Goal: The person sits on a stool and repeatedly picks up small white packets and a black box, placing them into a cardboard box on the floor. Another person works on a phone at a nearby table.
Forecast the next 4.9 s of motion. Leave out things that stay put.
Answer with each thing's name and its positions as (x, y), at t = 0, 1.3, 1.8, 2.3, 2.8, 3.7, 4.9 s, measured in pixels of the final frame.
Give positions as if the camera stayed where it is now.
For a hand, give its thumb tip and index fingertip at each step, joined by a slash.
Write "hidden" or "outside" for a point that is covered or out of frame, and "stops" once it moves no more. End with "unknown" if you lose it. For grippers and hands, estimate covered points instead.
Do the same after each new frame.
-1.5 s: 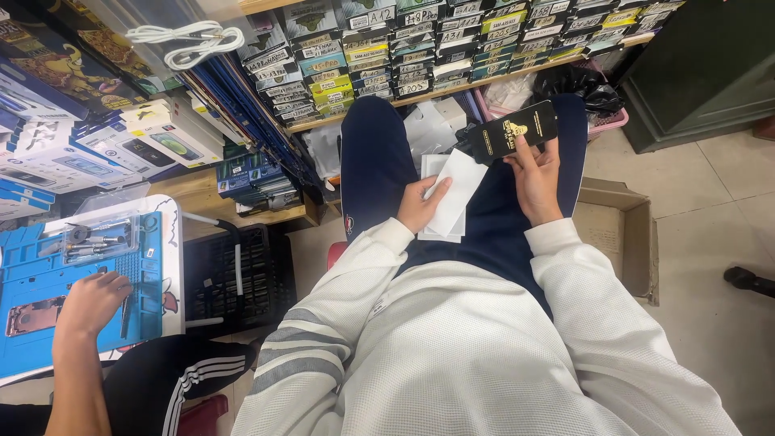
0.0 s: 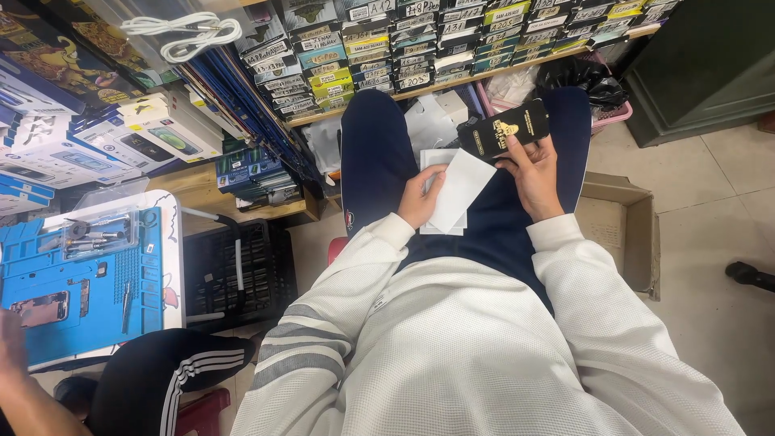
black screen protector with gold logo: (506, 131) (511, 129) (511, 128) (506, 131) (480, 146) (474, 148) hidden
white paper sleeve: (461, 190) (453, 194) (451, 191) (453, 192) (453, 196) (457, 188) (624, 212)
right hand: (509, 136)/(517, 129) (513, 135)/(522, 124) (513, 134)/(523, 124) (507, 137)/(516, 124) (482, 154)/(503, 116) (471, 166)/(479, 133) (638, 221)/(657, 218)

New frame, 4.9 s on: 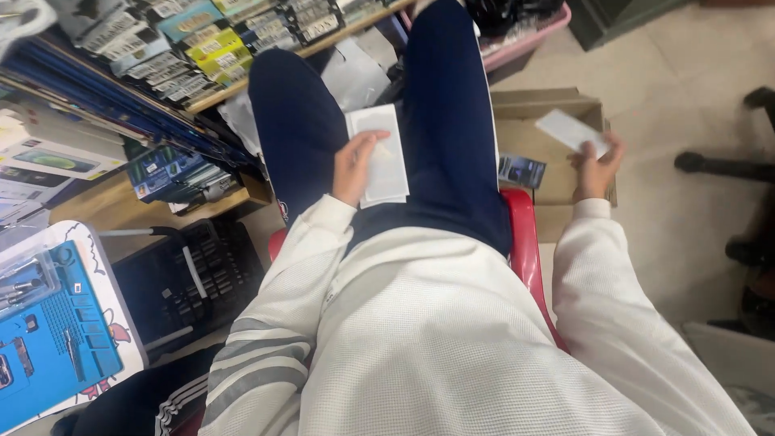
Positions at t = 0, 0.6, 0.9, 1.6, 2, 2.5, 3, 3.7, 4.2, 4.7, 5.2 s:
black screen protector with gold logo: hidden hidden hidden hidden hidden hidden hidden (436, 66) (392, 110) (373, 104) (391, 118)
white paper sleeve: (380, 155) (383, 152) (379, 153) (378, 156) (379, 143) (381, 150) (386, 157) (378, 149) (377, 162) (360, 160) (371, 169)
left hand: (373, 134)/(387, 132) (374, 132)/(390, 132) (373, 142)/(386, 132) (375, 148)/(367, 136) (370, 142)/(355, 121) (379, 147)/(377, 140) (388, 154)/(387, 152) (373, 147)/(374, 134) (370, 146)/(378, 135) (356, 138)/(366, 150) (372, 144)/(378, 158)
right hand: (586, 140)/(604, 132) (520, 204)/(524, 201) (531, 190)/(535, 182) (389, 107)/(388, 88) (396, 113)/(393, 95) (407, 101)/(398, 110) (407, 107)/(403, 113) (456, 62)/(448, 59) (401, 101)/(412, 56) (371, 148)/(347, 134) (403, 99)/(400, 60)

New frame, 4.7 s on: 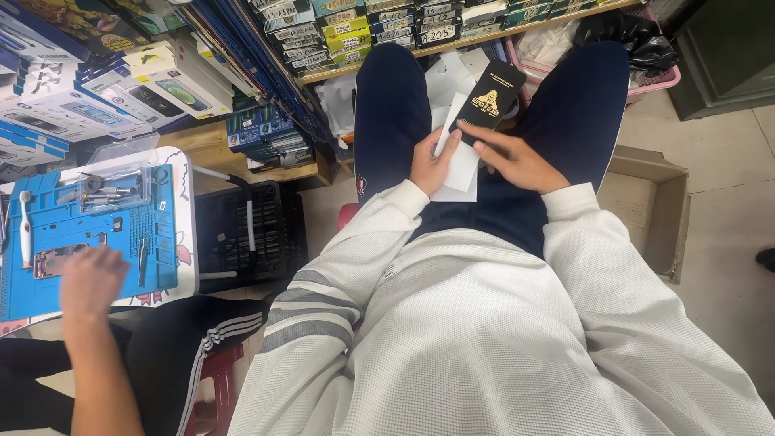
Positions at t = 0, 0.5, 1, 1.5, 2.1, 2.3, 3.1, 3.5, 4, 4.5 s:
black screen protector with gold logo: (489, 102) (502, 119) (500, 109) (493, 106) (483, 98) (487, 102) (497, 105) (502, 116) (500, 114) (499, 107)
left hand: (462, 129)/(465, 144) (477, 137)/(476, 153) (471, 133)/(471, 151) (467, 131)/(467, 149) (459, 128)/(463, 140) (465, 130)/(467, 141) (468, 133)/(470, 150) (476, 138)/(476, 151) stops
right hand: (476, 141)/(456, 123) (520, 104)/(528, 67) (489, 132)/(471, 122) (495, 122)/(486, 92) (488, 135)/(470, 128) (507, 115)/(492, 99) (476, 144)/(460, 125) (504, 115)/(512, 77) (495, 122)/(484, 101) (501, 114)/(498, 100)

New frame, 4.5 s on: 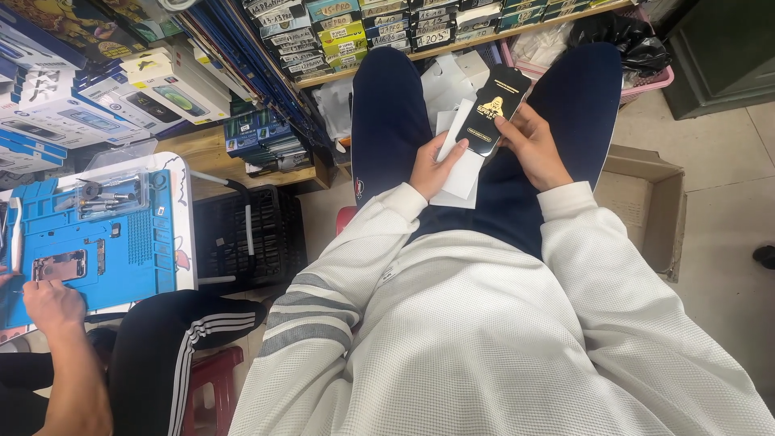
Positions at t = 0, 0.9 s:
black screen protector with gold logo: (494, 109) (520, 92)
right hand: (496, 116)/(493, 101) (516, 103)/(524, 85)

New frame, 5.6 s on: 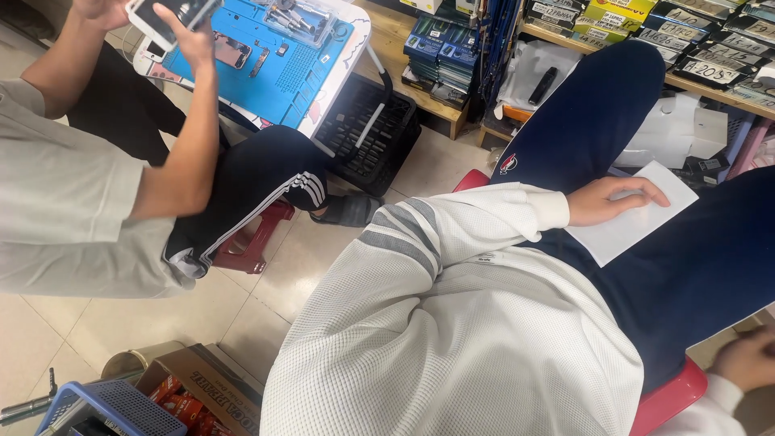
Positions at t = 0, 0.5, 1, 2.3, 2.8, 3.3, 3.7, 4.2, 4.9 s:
black screen protector with gold logo: hidden hidden hidden outside (741, 202) (749, 185) (735, 202) (743, 184) (727, 161)
white paper sleeve: (630, 214) (637, 217) (642, 226) (649, 208) (640, 225) (642, 216) (637, 225) (638, 215) (639, 202)
left hand: (648, 198)/(666, 209) (647, 208)/(672, 211) (662, 221)/(690, 206) (659, 193)/(659, 196) (667, 210)/(673, 211) (671, 194)/(667, 204) (664, 210)/(673, 209) (660, 198)/(665, 196) (657, 182)/(652, 193)

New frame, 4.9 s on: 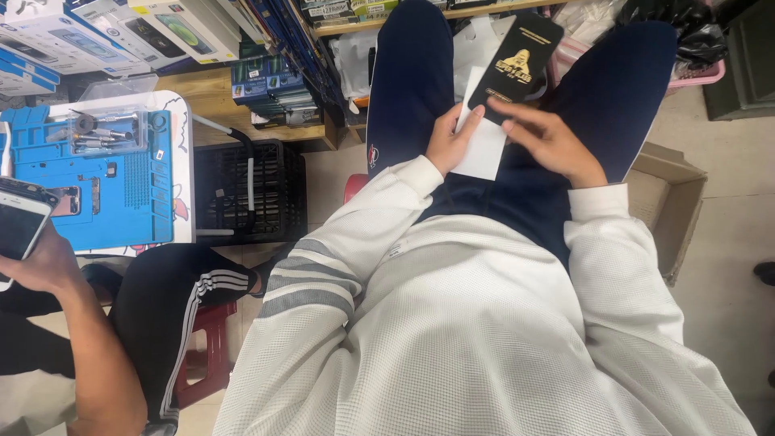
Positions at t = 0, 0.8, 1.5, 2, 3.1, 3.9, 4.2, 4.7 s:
black screen protector with gold logo: (516, 68) (532, 88) (513, 69) (518, 73) (606, 3) outside outside outside
white paper sleeve: (482, 133) (488, 149) (482, 134) (484, 140) (542, 58) (577, 10) (574, 37) (572, 53)
left hand: (482, 111)/(487, 121) (499, 119)/(500, 128) (482, 107)/(485, 118) (486, 111)/(490, 119) (560, 26)/(546, 55) outside/(580, 12) (578, 17)/(572, 37) (574, 33)/(569, 51)
right hand: (501, 128)/(489, 104) (551, 88)/(576, 43) (504, 133)/(490, 124) (532, 104)/(520, 92) outside outside (639, 4)/outside (668, 15)/(657, 5)

